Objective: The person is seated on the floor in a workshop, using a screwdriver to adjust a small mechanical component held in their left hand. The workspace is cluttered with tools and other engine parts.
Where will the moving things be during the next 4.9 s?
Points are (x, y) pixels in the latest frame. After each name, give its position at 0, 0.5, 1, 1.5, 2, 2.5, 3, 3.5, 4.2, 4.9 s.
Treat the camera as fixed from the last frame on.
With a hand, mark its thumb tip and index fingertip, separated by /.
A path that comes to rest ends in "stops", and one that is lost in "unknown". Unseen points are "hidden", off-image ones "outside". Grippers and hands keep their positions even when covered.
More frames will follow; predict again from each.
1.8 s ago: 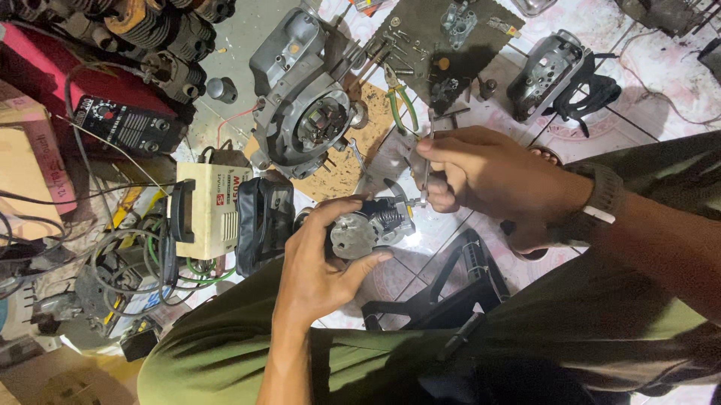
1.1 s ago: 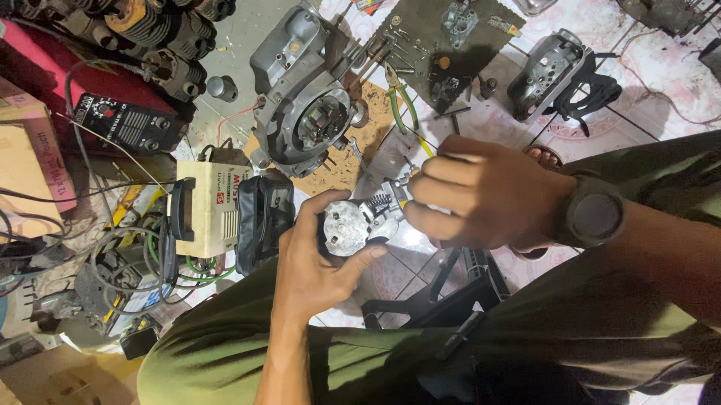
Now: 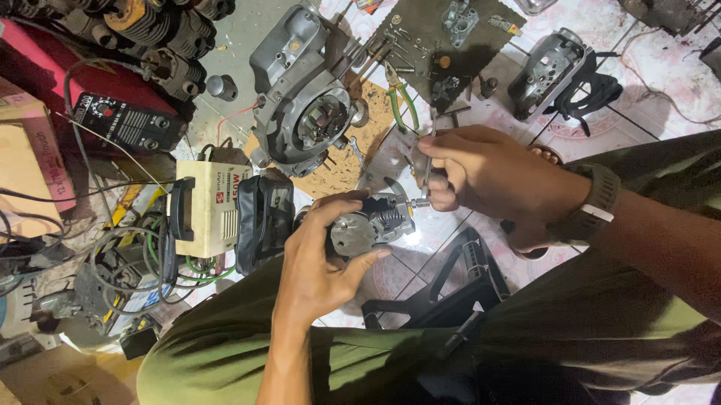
silver wrench: (430, 158) (428, 160) (446, 239) (444, 132) (432, 148) (431, 142) (437, 234) (451, 114) (430, 157) (438, 243)
left hand: (387, 253)/(356, 205) (388, 253)/(358, 204) (385, 252)/(346, 193) (378, 249)/(338, 195) (385, 252)/(354, 201) (386, 254)/(356, 201) (382, 249)/(342, 194) (382, 248)/(348, 198) (386, 252)/(358, 205) (381, 250)/(341, 195)
right hand: (456, 207)/(432, 169) (437, 192)/(424, 180) (427, 213)/(414, 204) (437, 177)/(430, 147) (450, 178)/(432, 159) (433, 175)/(402, 158) (422, 216)/(417, 208) (446, 109)/(440, 142) (447, 182)/(437, 168) (416, 204)/(417, 206)

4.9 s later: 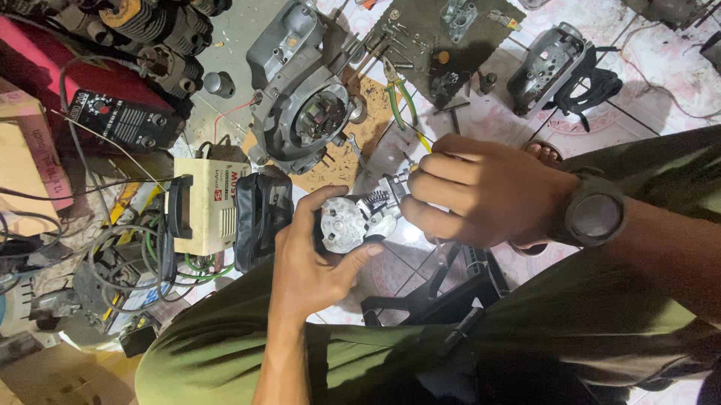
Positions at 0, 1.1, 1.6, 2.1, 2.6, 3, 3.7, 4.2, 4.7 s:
silver wrench: (437, 240) (430, 154) (453, 229) (460, 106) (431, 148) (432, 142) (468, 223) (437, 137) (434, 143)
left hand: (380, 246)/(339, 190) (384, 246)/(358, 199) (382, 246)/(345, 190) (379, 243)/(344, 193) (381, 245)/(353, 200) (382, 245)/(358, 199) (372, 243)/(334, 190) (381, 244)/(354, 200) (382, 246)/(357, 199)
right hand: (415, 200)/(416, 202) (451, 182)/(440, 187) (430, 217)/(414, 196) (452, 105)/(446, 133) (460, 191)/(424, 142) (447, 145)/(421, 144) (448, 232)/(425, 195) (441, 142)/(424, 162) (429, 144)/(442, 176)

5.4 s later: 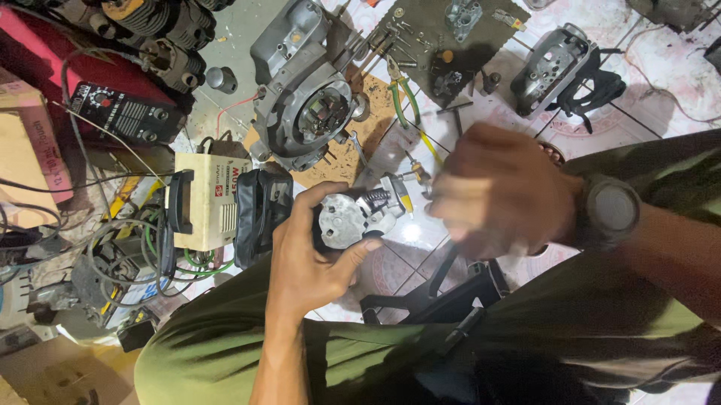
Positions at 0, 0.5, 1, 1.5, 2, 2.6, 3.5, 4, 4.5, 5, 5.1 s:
silver wrench: (440, 134) (443, 130) (436, 139) (440, 230) (454, 116) (435, 144) (466, 108) (436, 142) (435, 145) (443, 245) (463, 247)
left hand: (379, 242)/(339, 188) (381, 241)/(354, 199) (381, 240)/(357, 196) (378, 239)/(342, 186) (380, 239)/(354, 194) (382, 238)/(358, 199) (378, 241)/(346, 192) (380, 241)/(353, 199) (379, 240)/(358, 201) (379, 243)/(344, 189) (377, 242)/(342, 190)
right hand: (446, 235)/(438, 213) (458, 158)/(431, 137) (467, 192)/(438, 143) (417, 202)/(415, 210) (447, 108)/(435, 146) (503, 220)/(430, 144) (459, 108)/(445, 133) (496, 213)/(441, 165) (443, 184)/(425, 145) (417, 196)/(424, 207) (426, 210)/(420, 218)

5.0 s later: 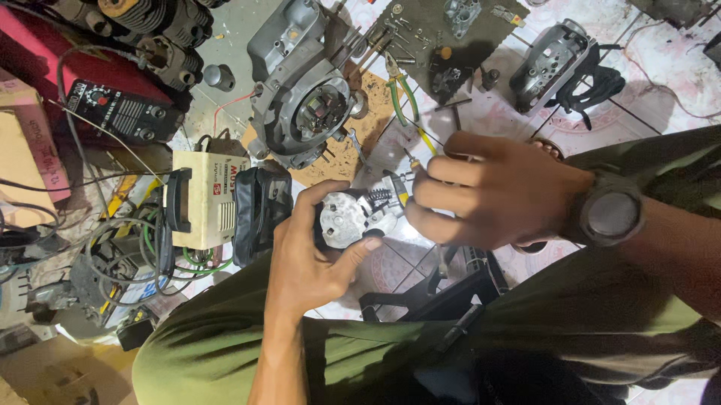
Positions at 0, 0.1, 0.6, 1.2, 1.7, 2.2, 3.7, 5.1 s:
silver wrench: (442, 242) (461, 243) (440, 127) (434, 146) (439, 239) (452, 121) (451, 115) (451, 131)
left hand: (378, 241)/(342, 186) (375, 239)/(340, 187) (377, 238)/(350, 196) (382, 237)/(358, 201) (374, 240)/(341, 187) (377, 236)/(352, 195) (375, 235)/(347, 192) (368, 233)/(342, 190)
right hand: (415, 193)/(423, 204) (424, 207)/(419, 215) (441, 124)/(419, 150) (433, 160)/(453, 184) (414, 205)/(414, 211) (449, 119)/(433, 141) (443, 107)/(428, 142) (450, 130)/(438, 150)

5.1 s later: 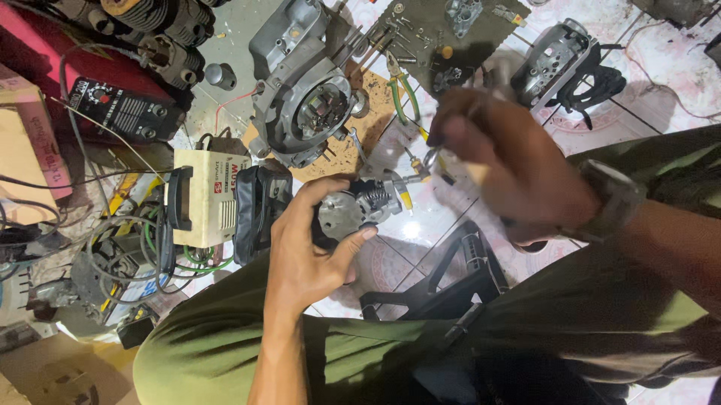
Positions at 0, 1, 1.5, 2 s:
silver wrench: (453, 127) (478, 134) (439, 156) (438, 136)
right hand: (452, 126)/(440, 147) (439, 174)/(433, 187) (461, 138)/(448, 158) (491, 185)/(435, 143)

